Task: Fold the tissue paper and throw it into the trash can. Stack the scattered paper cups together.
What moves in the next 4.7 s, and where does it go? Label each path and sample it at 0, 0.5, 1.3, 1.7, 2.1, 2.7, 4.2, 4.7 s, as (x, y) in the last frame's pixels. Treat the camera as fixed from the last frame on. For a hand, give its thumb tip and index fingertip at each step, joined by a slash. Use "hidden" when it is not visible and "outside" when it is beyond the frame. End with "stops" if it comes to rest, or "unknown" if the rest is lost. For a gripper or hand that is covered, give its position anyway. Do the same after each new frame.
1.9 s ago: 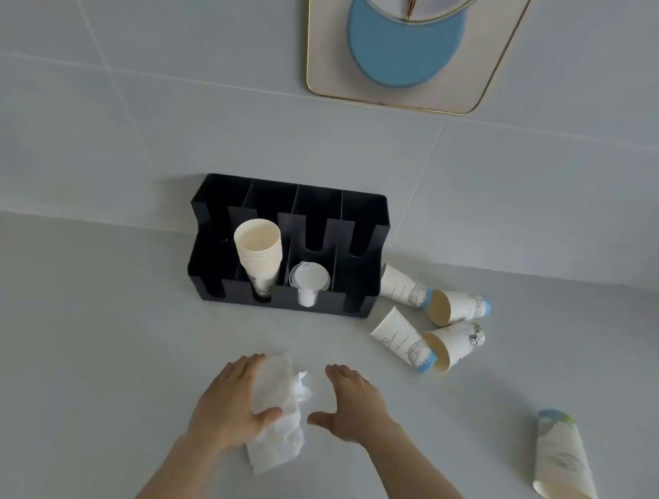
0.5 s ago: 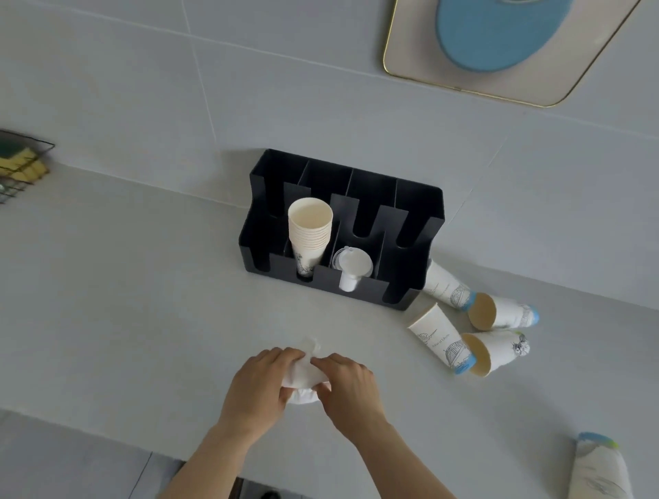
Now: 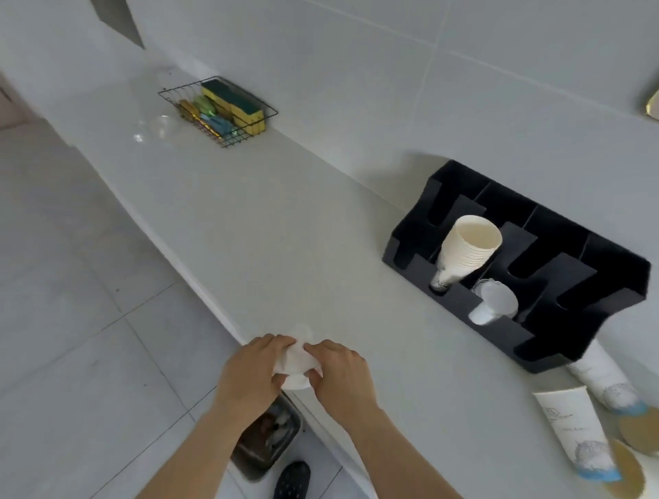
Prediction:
white tissue paper: (297, 361) (216, 413) (247, 428) (241, 411) (241, 411) hidden hidden hidden
white paper cup with green print: (633, 473) (633, 473) (633, 473) (633, 473) (633, 473) (633, 473) (633, 473) outside
left hand: (285, 369)/(295, 337) (207, 435)/(210, 402) (245, 445)/(242, 421) (240, 438)/(228, 413) (227, 434)/(218, 409) (181, 388)/(169, 355) (606, 433)/(597, 385) (597, 419)/(572, 407)
right hand: (311, 365)/(301, 342) (229, 421)/(220, 401) (257, 437)/(252, 415) (250, 429)/(258, 401) (240, 430)/(250, 395) (197, 390)/(213, 355) outside outside/(642, 460)

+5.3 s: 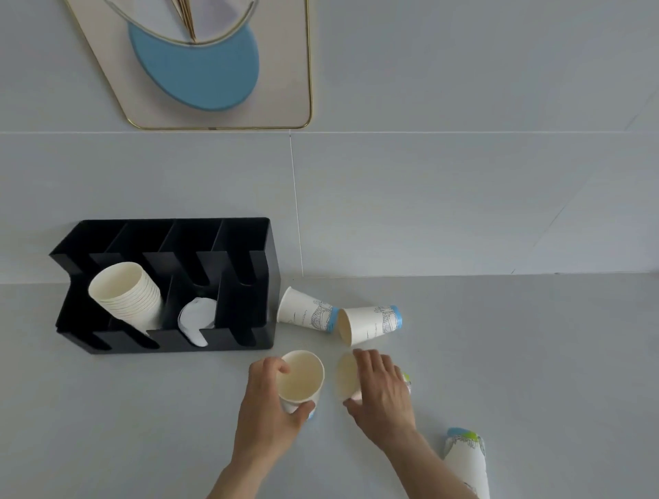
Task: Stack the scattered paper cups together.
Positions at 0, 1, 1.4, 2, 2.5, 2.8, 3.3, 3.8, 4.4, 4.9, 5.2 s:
white paper cup with blue base: (301, 382) (312, 419) (338, 415) (337, 418) (328, 427) (328, 428) (326, 429) (316, 426) (315, 404) (316, 393) (317, 394)
white paper cup with green print: (362, 379) (316, 397) (340, 398) (338, 405) (323, 410) hidden hidden hidden hidden hidden hidden
white paper cup with blue-green base: (466, 463) (466, 463) (466, 463) (410, 394) (366, 392) (359, 396) (335, 391) (325, 401) (317, 382) (316, 372) (317, 373)
left hand: (314, 407)/(291, 373) (330, 431)/(302, 367) (355, 433)/(327, 371) (355, 442)/(325, 374) (354, 440)/(317, 365) (351, 438)/(324, 391) (349, 434)/(321, 377) (349, 433)/(303, 361) (335, 416)/(299, 359) (333, 405)/(297, 352) (335, 408)/(300, 353)
right hand: (346, 408)/(352, 359) (310, 423)/(328, 358) (433, 417)/(475, 414) (381, 383)/(392, 333) (347, 418)/(337, 365) (324, 397)/(321, 360) (354, 412)/(324, 335) (327, 427)/(319, 354) (364, 344)/(370, 307) (361, 359)/(350, 313) (350, 339)/(370, 287)

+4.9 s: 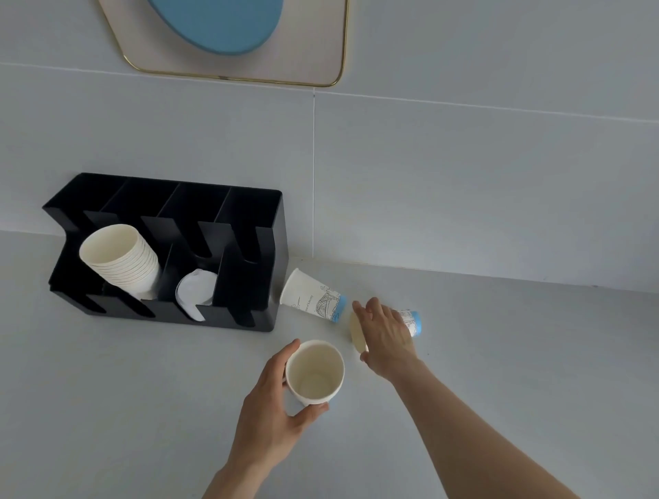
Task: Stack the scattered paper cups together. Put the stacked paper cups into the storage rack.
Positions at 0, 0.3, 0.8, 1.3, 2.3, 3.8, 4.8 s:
white paper cup with blue base: (312, 392) (313, 394) (316, 401) (306, 401) (286, 363) (300, 396) (302, 397)
white paper cup with blue-green base: (315, 371) (318, 376) (319, 390) hidden hidden hidden hidden
white paper cup with blue base: (383, 327) (375, 313) (339, 343) (318, 375) (288, 336) hidden hidden
white paper cup with blue base: (312, 295) (312, 295) (312, 295) (312, 295) (306, 291) (311, 350) (304, 364)
left hand: (330, 408)/(297, 345) (332, 412)/(300, 346) (333, 409)/(305, 349) (335, 409)/(299, 334) (309, 370)/(278, 315) (325, 415)/(288, 333) (276, 369)/(282, 369)
right hand: (365, 355)/(359, 304) (357, 336)/(386, 281) (325, 364)/(353, 288) (309, 397)/(331, 327) (311, 309)/(321, 277) (306, 386)/(319, 327) (333, 367)/(331, 364)

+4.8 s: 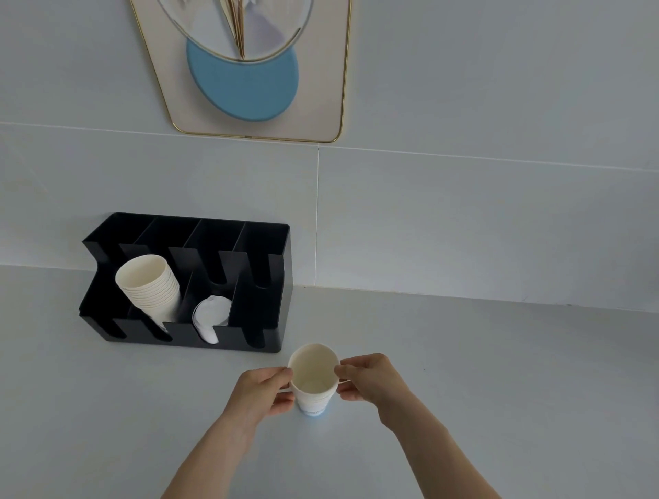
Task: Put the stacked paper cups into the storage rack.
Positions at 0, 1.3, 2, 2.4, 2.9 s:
white paper cup with blue base: (313, 401) (108, 227) (109, 259) (126, 275) (133, 281)
white paper cup with blue base: (314, 370) (30, 146) (27, 192) (52, 217) (64, 229)
left hand: (289, 375)/(294, 376) (63, 158)/(81, 174) (86, 213)/(93, 222) (107, 240)/(112, 247) (113, 253)/(121, 256)
right hand: (340, 373)/(337, 372) (140, 169)/(149, 184) (136, 220)/(140, 229) (153, 248)/(152, 255) (158, 260)/(159, 263)

